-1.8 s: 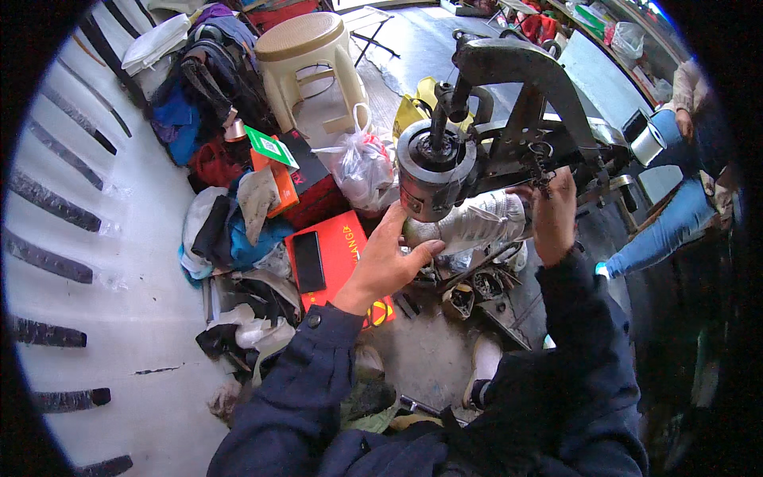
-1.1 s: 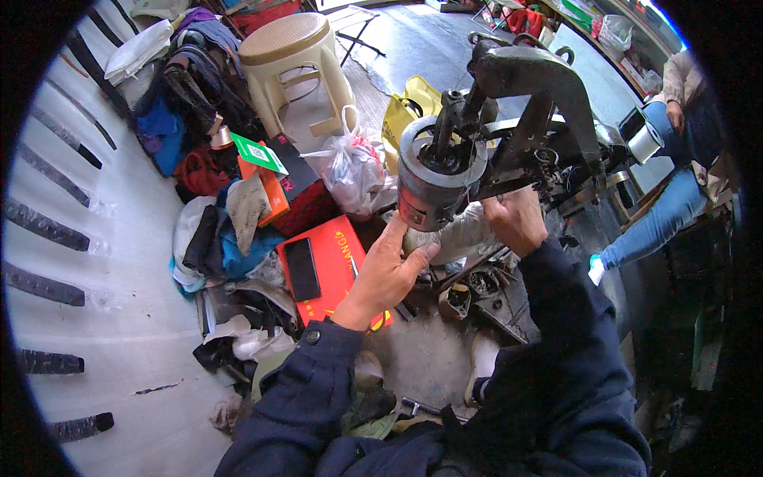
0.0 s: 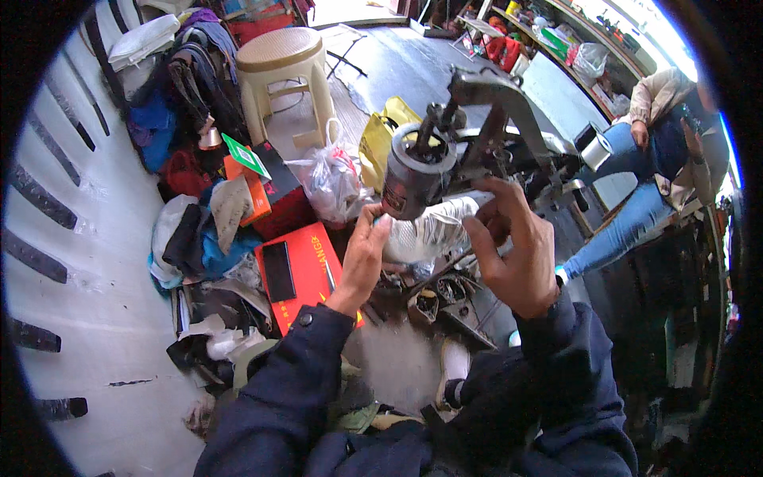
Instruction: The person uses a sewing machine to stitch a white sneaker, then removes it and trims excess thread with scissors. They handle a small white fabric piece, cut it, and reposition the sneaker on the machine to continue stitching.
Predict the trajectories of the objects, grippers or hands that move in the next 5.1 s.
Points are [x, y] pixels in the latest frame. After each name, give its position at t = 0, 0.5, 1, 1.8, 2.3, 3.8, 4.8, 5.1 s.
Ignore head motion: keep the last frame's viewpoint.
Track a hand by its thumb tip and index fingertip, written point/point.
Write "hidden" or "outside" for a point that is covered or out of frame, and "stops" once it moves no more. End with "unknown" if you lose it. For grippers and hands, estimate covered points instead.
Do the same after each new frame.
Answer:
white sneaker with blue sole: [429, 231] [426, 226] [414, 234] [413, 234] [420, 232] stops
large black-handled scissors: [353, 312] [353, 312] [353, 312] [344, 310] [418, 323] [407, 282] stops
left hand: [386, 219]/[393, 210] [385, 220]/[390, 210] [359, 226]/[370, 219] [362, 240]/[375, 233] [368, 230]/[380, 222] [373, 228]/[372, 214] [371, 228]/[375, 215] [371, 229]/[380, 217]
right hand: [474, 226]/[482, 184] [461, 243]/[475, 206] [361, 343]/[364, 327] [337, 336]/[351, 335] [398, 368]/[399, 360] [423, 302]/[381, 336] [431, 296]/[380, 335] [430, 302]/[383, 339]

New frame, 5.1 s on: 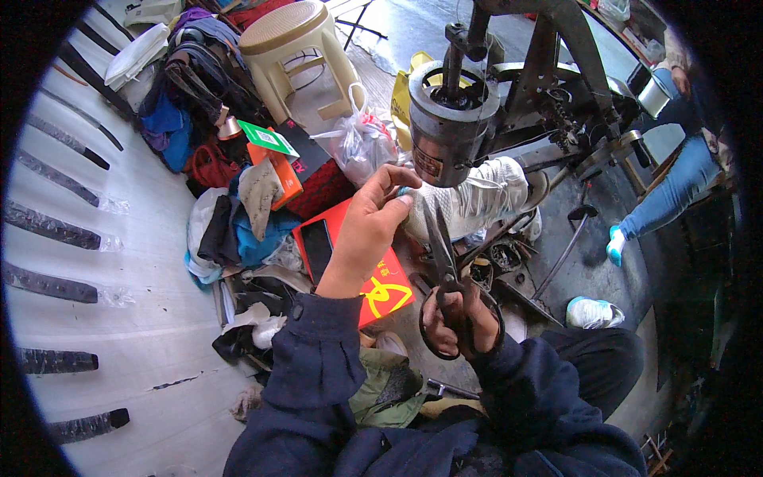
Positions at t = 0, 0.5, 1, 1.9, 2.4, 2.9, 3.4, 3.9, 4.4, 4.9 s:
white sneaker with blue sole: [470, 200] [467, 199] [467, 199] [467, 199] [467, 199] [467, 199] [467, 199] [467, 199] [451, 197] [462, 201]
large black-handled scissors: [451, 281] [521, 295] [559, 272] [577, 265] [545, 260] [516, 265] [485, 298] [387, 299] [410, 299] [410, 299]
left hand: [409, 199]/[416, 185] [425, 201]/[418, 193] [405, 191]/[404, 190] [408, 192]/[403, 191] [408, 190]/[405, 193] [407, 192]/[405, 193] [367, 171]/[375, 180] [372, 174]/[384, 164] [417, 210]/[412, 174] [398, 199]/[403, 177]
right hand: [483, 282]/[430, 326] [487, 295]/[435, 322] [485, 287]/[427, 334] [482, 279]/[428, 331] [478, 268]/[430, 327] [470, 269]/[419, 319] [436, 323]/[422, 333] [390, 324]/[407, 303] [429, 329]/[434, 308] [462, 324]/[464, 291]

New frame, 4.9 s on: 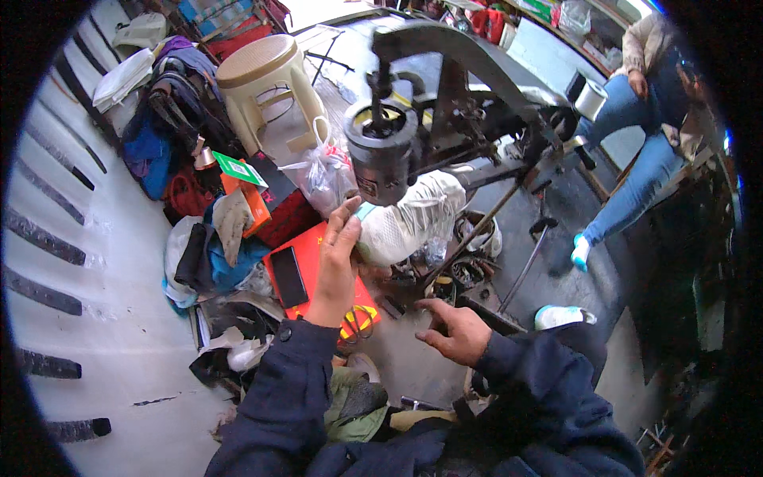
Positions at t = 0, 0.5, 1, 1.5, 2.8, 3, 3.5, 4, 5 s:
white sneaker with blue sole: [410, 219] [412, 218] [403, 218] [398, 222] [430, 331] [430, 333] [437, 344] [457, 343] [497, 338]
left hand: [352, 221]/[358, 202] [347, 212]/[368, 205] [379, 248]/[357, 198] [368, 254]/[354, 206] [380, 285]/[397, 298] [382, 286]/[396, 298] [419, 270]/[427, 277] [448, 261]/[453, 285] [501, 254]/[493, 278]
right hand: [423, 335]/[422, 304] [417, 346]/[418, 317] [423, 339]/[423, 308] [424, 338]/[422, 306] [460, 311]/[449, 310] [455, 314]/[444, 319] [486, 330]/[440, 318] [498, 322]/[462, 312] [531, 320]/[503, 305]

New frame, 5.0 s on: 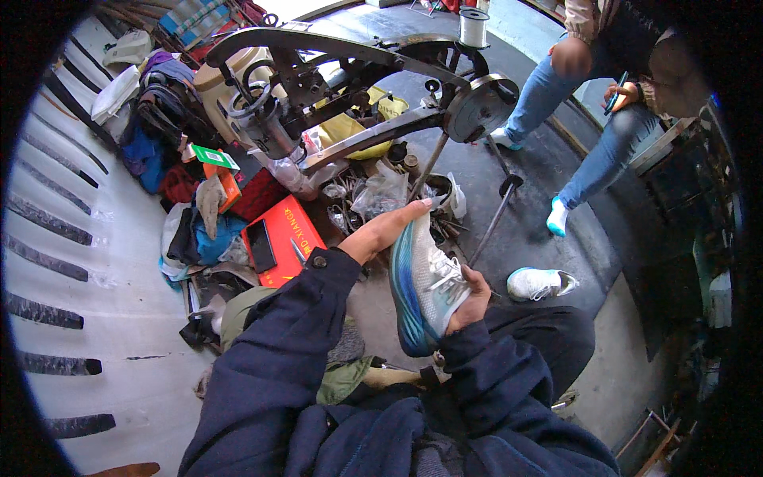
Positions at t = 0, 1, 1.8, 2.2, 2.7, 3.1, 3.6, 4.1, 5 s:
white sneaker with blue sole: [426, 284] [384, 284] [422, 249] [417, 263] stops
large black-handled scissors: [299, 254] [299, 254] [299, 254] [299, 254] [299, 254] [299, 254] [266, 265] [268, 283] [243, 285]
frayed white fabric piece: hidden hidden hidden [196, 297] [209, 301] [217, 302] [221, 304] [212, 308] [298, 302]
left hand: [427, 202]/[429, 228] [344, 229]/[348, 242] [173, 209]/[181, 200] [174, 233]/[184, 242] [235, 304]/[234, 303] [220, 300]/[220, 302] [228, 309]/[227, 308] [197, 315]/[196, 309] [285, 322]/[292, 304]
right hand: [470, 268]/[437, 253] [413, 279]/[408, 283] [444, 265]/[443, 254] [388, 336]/[393, 332] [368, 326]/[370, 324] [342, 313]/[340, 292] [333, 304]/[337, 283] [334, 310]/[334, 306] [314, 297]/[322, 288]

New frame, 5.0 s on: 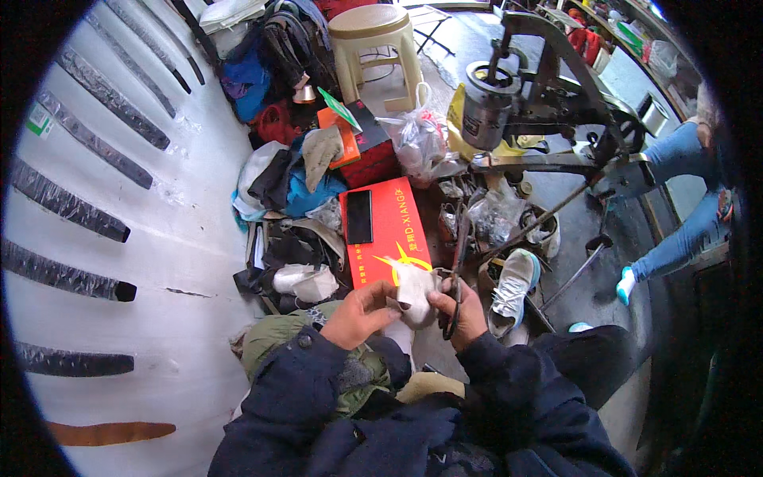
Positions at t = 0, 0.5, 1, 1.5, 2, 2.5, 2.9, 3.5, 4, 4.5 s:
large black-handled scissors: [455, 277] [495, 299] [410, 346] [433, 325] [440, 325] [438, 327] [440, 324] [435, 328] [437, 325] [428, 313]
frayed white fabric piece: [414, 293] [416, 280] [387, 263] [410, 277] [415, 280] [412, 280] [416, 279] [407, 275] stops
left hand: [400, 312]/[407, 294] [389, 279]/[399, 266] [371, 261]/[382, 249] [395, 272]/[409, 263] [397, 274]/[411, 266] [394, 273]/[409, 265] [393, 272]/[405, 268] [391, 269]/[405, 263] [398, 275]/[408, 273] [399, 273]/[410, 273]
right hand: [431, 294]/[438, 286] [477, 299]/[487, 294] [420, 366]/[411, 372] [428, 339]/[418, 358] [429, 337]/[422, 353] [421, 341]/[411, 352] [431, 339]/[427, 354] [430, 343]/[425, 354] [425, 344]/[419, 348] [421, 328]/[418, 337]

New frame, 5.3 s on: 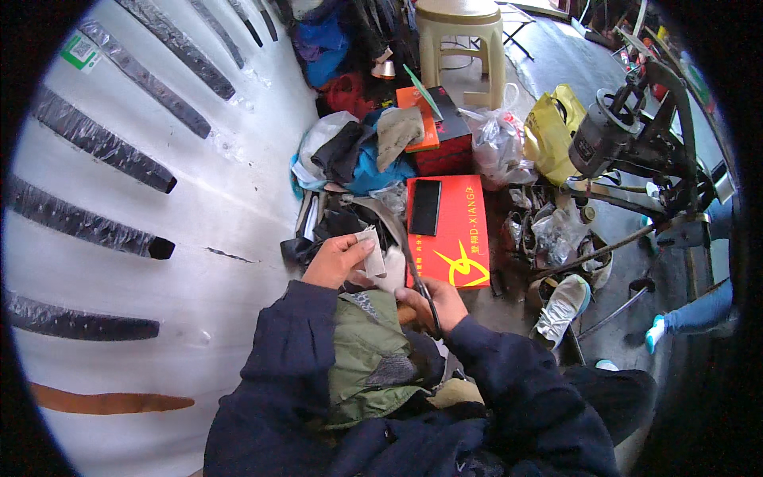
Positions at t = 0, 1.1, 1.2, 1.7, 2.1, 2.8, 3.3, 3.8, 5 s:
large black-handled scissors: [422, 290] [503, 346] [503, 343] [503, 342] [493, 351] [532, 316] [551, 330] [503, 368] [507, 369]
small white fabric patch: [368, 243] [490, 295] [490, 297] [487, 296] [477, 289] [483, 275] [509, 339] [497, 334] [495, 330]
small white fabric patch: hidden [510, 283] [510, 287] [510, 288] [491, 273] [463, 252] stops
left hand: [370, 241]/[378, 243] [484, 293]/[487, 288] [485, 295]/[486, 289] [485, 295]/[486, 289] [470, 286]/[474, 280] [481, 274]/[481, 275] [505, 340]/[506, 330] [495, 336]/[496, 331] [496, 329]/[499, 333]
right hand: [400, 295]/[410, 306] [495, 361]/[490, 363] [494, 358]/[491, 363] [490, 354]/[490, 362] [474, 356]/[482, 359] [502, 329]/[509, 326] [516, 341]/[525, 330] [496, 378]/[486, 376] [493, 382]/[492, 379]

